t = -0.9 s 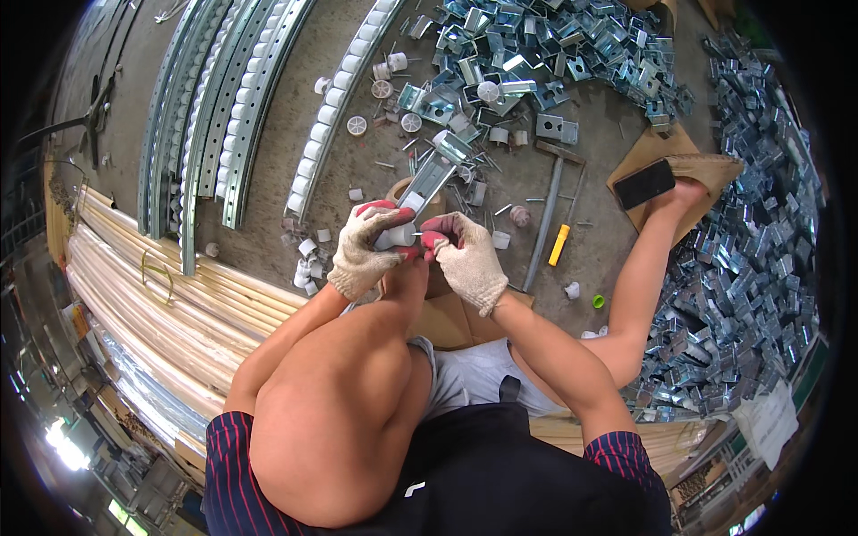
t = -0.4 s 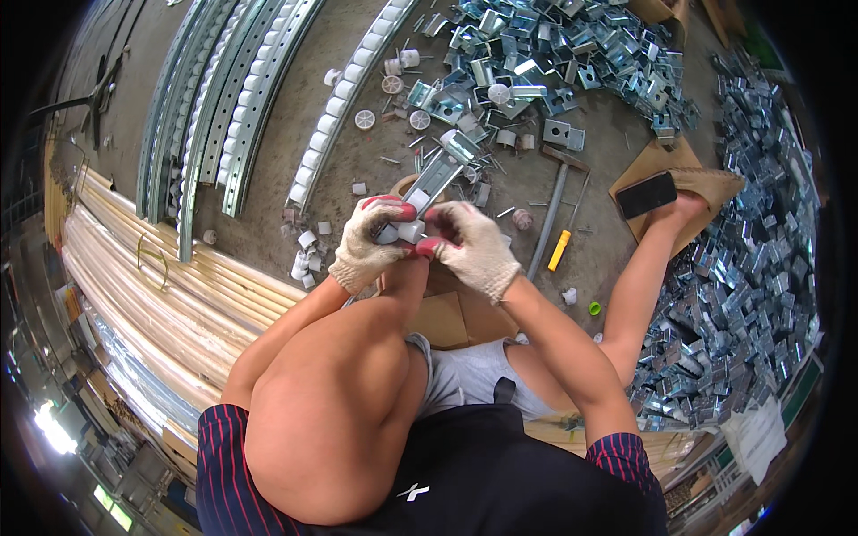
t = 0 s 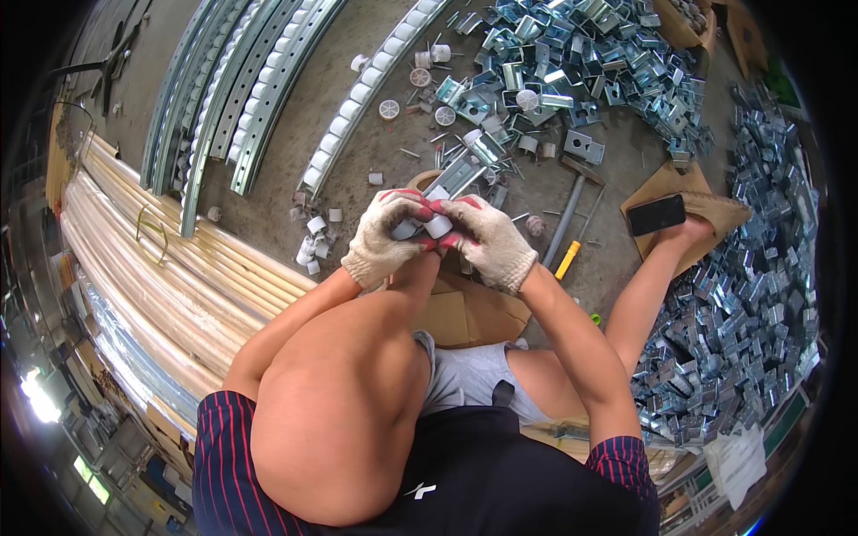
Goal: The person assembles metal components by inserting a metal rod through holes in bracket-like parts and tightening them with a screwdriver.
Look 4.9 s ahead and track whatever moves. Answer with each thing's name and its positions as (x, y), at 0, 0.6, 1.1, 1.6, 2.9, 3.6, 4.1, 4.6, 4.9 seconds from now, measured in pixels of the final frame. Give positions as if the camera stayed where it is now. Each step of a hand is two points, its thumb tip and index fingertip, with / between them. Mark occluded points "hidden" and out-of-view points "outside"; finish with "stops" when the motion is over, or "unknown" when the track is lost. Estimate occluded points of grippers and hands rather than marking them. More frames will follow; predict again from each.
metal roller track rail: (444, 189) (437, 200) (434, 202) (447, 203) (462, 200) (464, 200) (465, 203) (468, 200) (467, 194)
white plastic roller: (437, 226) (440, 196) (438, 197) (454, 196) (459, 201) (463, 201) (465, 203) (465, 201) (464, 195)
yellow-handled screwdriver: (575, 245) (575, 245) (575, 245) (575, 245) (574, 243) (524, 268) (508, 254) (521, 256) (495, 250)
left hand: (427, 247)/(424, 211) (440, 230)/(422, 189) (442, 229)/(422, 189) (455, 228)/(439, 191) (464, 223)/(446, 200) (466, 224)/(443, 199) (468, 225)/(447, 200) (475, 223)/(447, 200) (469, 214)/(445, 202)
right hand: (449, 240)/(439, 201) (476, 180)/(456, 167) (470, 175)/(455, 166) (477, 189)/(453, 175) (563, 258)/(581, 254) (540, 311)/(536, 274) (530, 296)/(527, 261) (543, 287)/(539, 259) (508, 292)/(511, 261)

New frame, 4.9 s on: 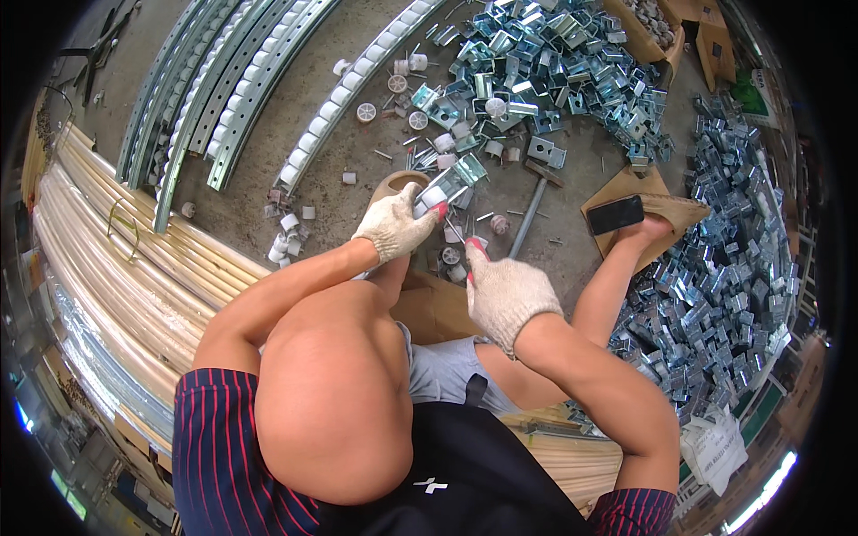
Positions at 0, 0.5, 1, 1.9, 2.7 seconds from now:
yellow-handled screwdriver: (465, 243) (500, 247) (476, 208) (462, 212) hidden
right hand: (478, 284)/(479, 255) (523, 269)/(518, 246) (499, 213)/(499, 216) (483, 229)/(486, 222) (460, 226)/(467, 221)

